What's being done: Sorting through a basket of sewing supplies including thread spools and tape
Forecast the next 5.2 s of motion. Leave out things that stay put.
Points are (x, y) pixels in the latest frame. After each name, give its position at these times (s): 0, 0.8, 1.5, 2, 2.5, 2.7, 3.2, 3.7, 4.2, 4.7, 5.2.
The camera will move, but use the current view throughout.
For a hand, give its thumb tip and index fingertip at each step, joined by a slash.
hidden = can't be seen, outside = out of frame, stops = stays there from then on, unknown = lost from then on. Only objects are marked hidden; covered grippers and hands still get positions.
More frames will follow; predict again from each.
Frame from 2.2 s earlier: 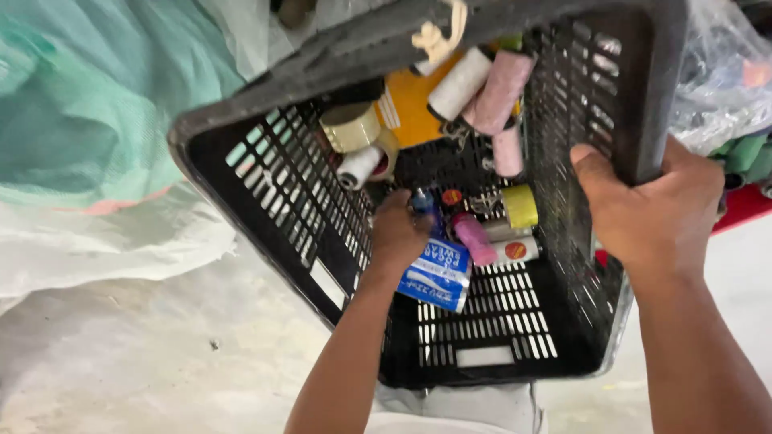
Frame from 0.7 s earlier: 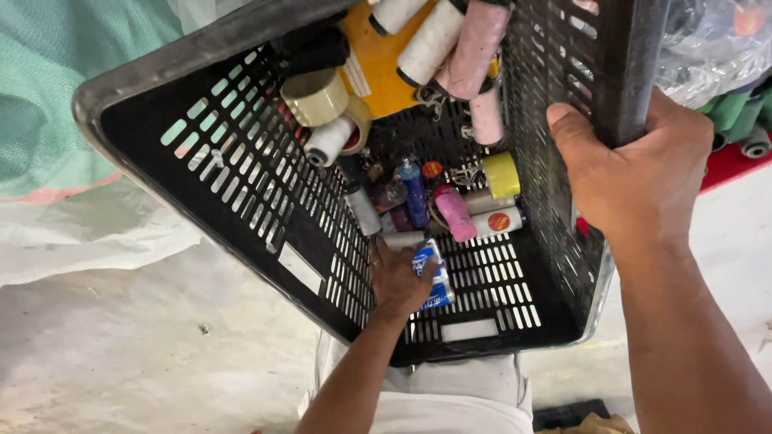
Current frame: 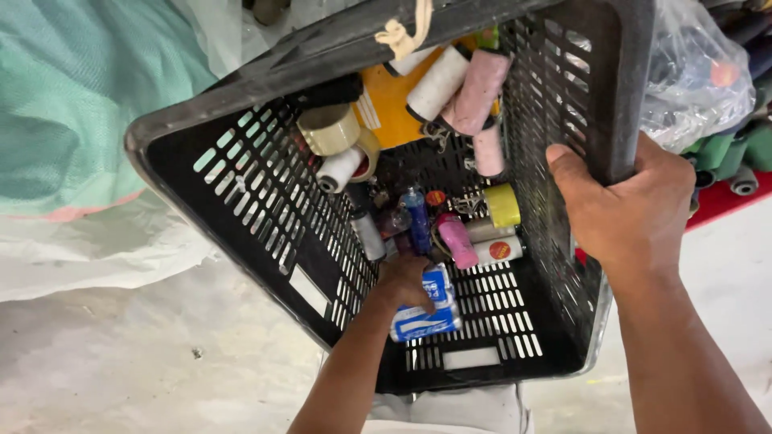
black plastic basket: (416, 199) (417, 203) (402, 204) (403, 202) (404, 201) (407, 205) (409, 205) (406, 205) (410, 201) (406, 197) (400, 198)
blue Pocari Sweat packet: (428, 307) (464, 257) (476, 198) (476, 198) (476, 198) (476, 198) (476, 198) (476, 198) (476, 198) (475, 195) (451, 192)
maroon thread spool: (393, 222) (393, 222) hidden hidden hidden hidden (452, 260) (420, 230) (394, 261) (401, 247) (401, 247)
left hand: (426, 315)/(427, 273) (470, 251)/(458, 218) (402, 215)/(389, 196) (418, 247)/(418, 233) (404, 229)/(383, 200) (413, 239)/(381, 205) (435, 256)/(421, 216) (405, 210)/(404, 198) (458, 246)/(429, 233) (462, 208)/(463, 212) (439, 205)/(443, 204)
right hand: (567, 157)/(579, 161) (570, 159)/(577, 155) (570, 149)/(573, 149) (564, 147)/(571, 155) (564, 144)/(573, 155) (563, 148)/(574, 152) (570, 148)/(582, 156) (572, 140)/(582, 153) (575, 143)/(581, 142) (570, 146)/(586, 165) (570, 145)/(582, 164)

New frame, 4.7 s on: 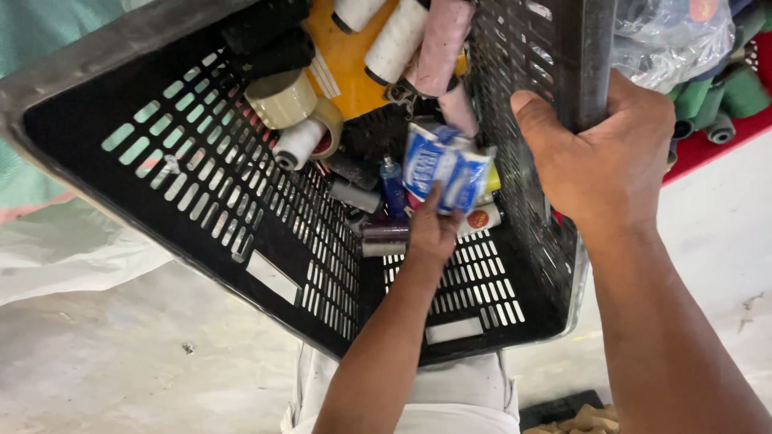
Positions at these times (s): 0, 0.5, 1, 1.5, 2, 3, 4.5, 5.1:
black plastic basket: (368, 175) (361, 177) (356, 167) stops
blue Pocari Sweat packet: (446, 169) (418, 167) (407, 162) (401, 169) (400, 156) (431, 142) stops
small pale pink thread spool: (457, 108) (457, 108) (457, 108) (453, 114) (465, 164) (448, 243) (416, 216) (410, 206)
left hand: (438, 185)/(441, 189) (411, 183)/(418, 182) (411, 201)/(400, 208) (413, 201)/(408, 213) (427, 187)/(422, 201) (448, 257)/(449, 231) (392, 196)/(418, 175) (394, 183)/(392, 170)
right hand: (533, 103)/(552, 124) (533, 102)/(547, 123) (553, 103)/(597, 48) (444, 146)/(466, 112) (446, 184)/(473, 155) (430, 270)/(455, 240) (517, 125)/(540, 154) (515, 132)/(537, 155)

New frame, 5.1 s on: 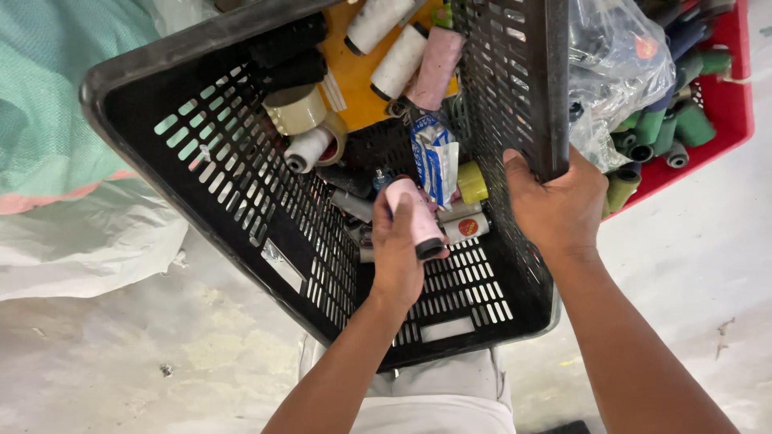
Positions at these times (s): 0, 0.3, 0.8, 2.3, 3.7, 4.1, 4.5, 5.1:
small pale pink thread spool: (414, 217) (399, 216) (396, 224) hidden hidden hidden hidden hidden
thin yellow tape roll: hidden hidden hidden hidden (414, 242) (443, 226) (484, 217) (471, 163)
left hand: (402, 195)/(397, 185) (390, 197)/(388, 186) (375, 202)/(405, 215) (461, 252)/(424, 215) (413, 249)/(379, 220) (461, 249)/(461, 245) (491, 243)/(493, 231) (470, 222)/(474, 205)
right hand: (507, 151)/(526, 170) (509, 146)/(532, 168) (511, 149)/(532, 170) (523, 163)/(535, 178) (524, 167)/(534, 174) (518, 164)/(530, 168) stops

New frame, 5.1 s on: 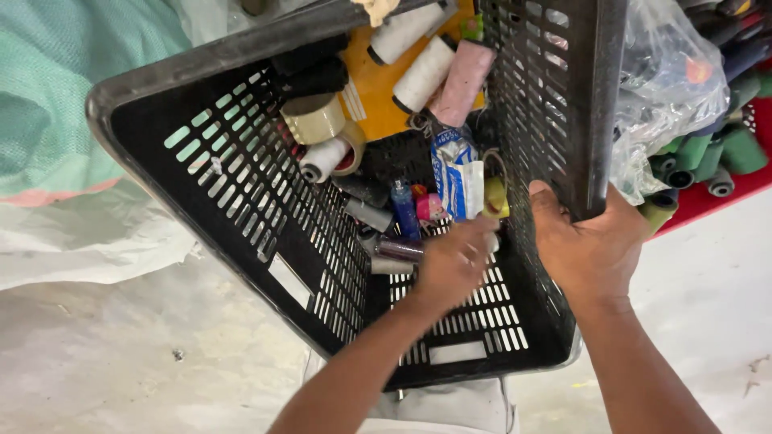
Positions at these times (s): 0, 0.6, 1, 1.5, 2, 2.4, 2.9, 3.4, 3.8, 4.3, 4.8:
black plastic basket: (386, 187) (398, 195) (402, 198) (401, 192) (400, 198) (408, 195) (413, 208) (407, 199) (402, 197) stops
grey thread spool: (369, 215) (369, 215) (372, 215) (376, 214) (383, 217) (392, 251) hidden hidden hidden hidden hidden
blue bottle: (405, 210) (405, 210) (405, 210) (405, 210) (405, 210) (405, 210) (405, 210) (407, 207) (408, 206) (405, 210) (386, 217)
left hand: (488, 243)/(493, 225) (385, 166)/(373, 161) (351, 168)/(340, 162) (401, 229)/(355, 203) (382, 209)/(378, 193) (372, 232)/(406, 195) outside (409, 209)/(402, 194) (419, 218)/(393, 200) (389, 210)/(388, 196) (402, 230)/(381, 210)
right hand: (543, 191)/(558, 206) (549, 192)/(566, 185) (557, 196)/(567, 189) (555, 192)/(570, 186) (553, 193)/(565, 189) (551, 195)/(589, 204) (556, 207)/(569, 220) (549, 202)/(563, 213) (551, 203)/(566, 200) (550, 206)/(563, 211) (552, 204)/(566, 201)

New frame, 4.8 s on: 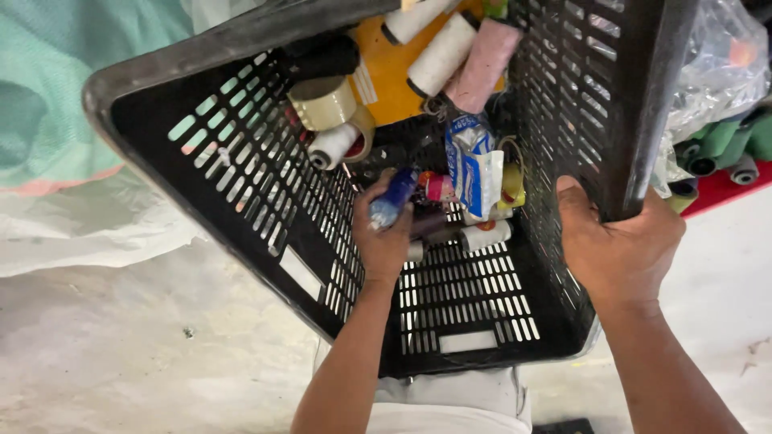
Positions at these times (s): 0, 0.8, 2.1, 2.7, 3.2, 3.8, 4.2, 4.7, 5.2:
black plastic basket: (410, 181) (408, 186) (410, 182) (421, 179) (426, 179) (404, 178) (398, 181) (402, 182) (404, 183)
blue bottle: (393, 199) (372, 227) stops
charcoal black thread spool: hidden hidden (382, 167) (402, 194) hidden hidden hidden hidden hidden
pink clothespin: hidden hidden hidden hidden hidden hidden hidden (453, 233) (436, 232)
left hand: (410, 213)/(389, 192) (399, 227)/(407, 243) (395, 178)/(372, 155) (417, 242)/(385, 184) outside (444, 258)/(452, 230) (448, 264)/(446, 231) (452, 243)/(447, 236) (443, 238)/(435, 250)
right hand: (575, 189)/(590, 186) (574, 184)/(587, 183) (572, 186)/(588, 181) (576, 188)/(589, 207) (578, 186)/(594, 207) (567, 189)/(587, 206) (571, 193)/(586, 196) stops

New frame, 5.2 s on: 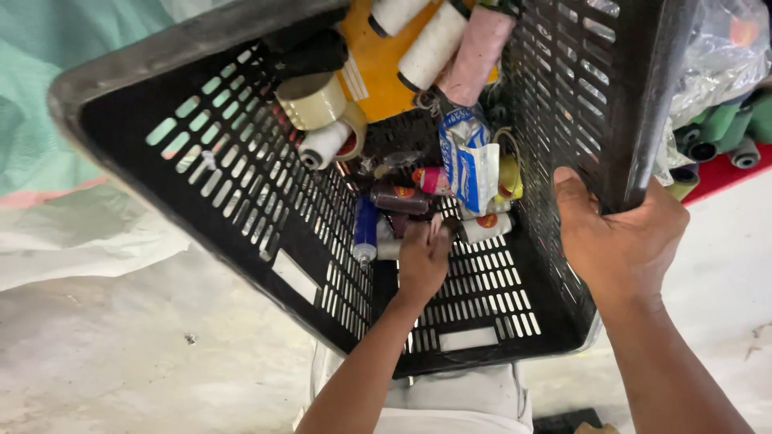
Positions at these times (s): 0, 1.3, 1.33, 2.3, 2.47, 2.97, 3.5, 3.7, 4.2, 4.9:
blue Pocari Sweat packet: (468, 160) (468, 160) (468, 160) (479, 130) (472, 132) (469, 136) (465, 141) (457, 149) (379, 151) (367, 159)
pink clothespin: (435, 228) (466, 267) (464, 263) (465, 218) (461, 206) (456, 205) (466, 206) (453, 219) (399, 212) (332, 203)
left hand: (443, 234)/(435, 247) (471, 276)/(471, 261) (471, 273)/(468, 260) (491, 174)/(462, 183) (467, 166)/(456, 176) (462, 171)/(447, 187) (464, 176)/(451, 178) (450, 189)/(440, 192) (347, 189)/(345, 187) (441, 205)/(449, 173)
right hand: (572, 178)/(587, 180) (465, 266)/(472, 258) (464, 266)/(470, 256) (464, 232)/(463, 232) (457, 215)/(456, 220) (456, 195)/(456, 212) (513, 305)/(534, 271) (654, 272)/(732, 255) (573, 217)/(612, 205) (568, 213)/(590, 202)

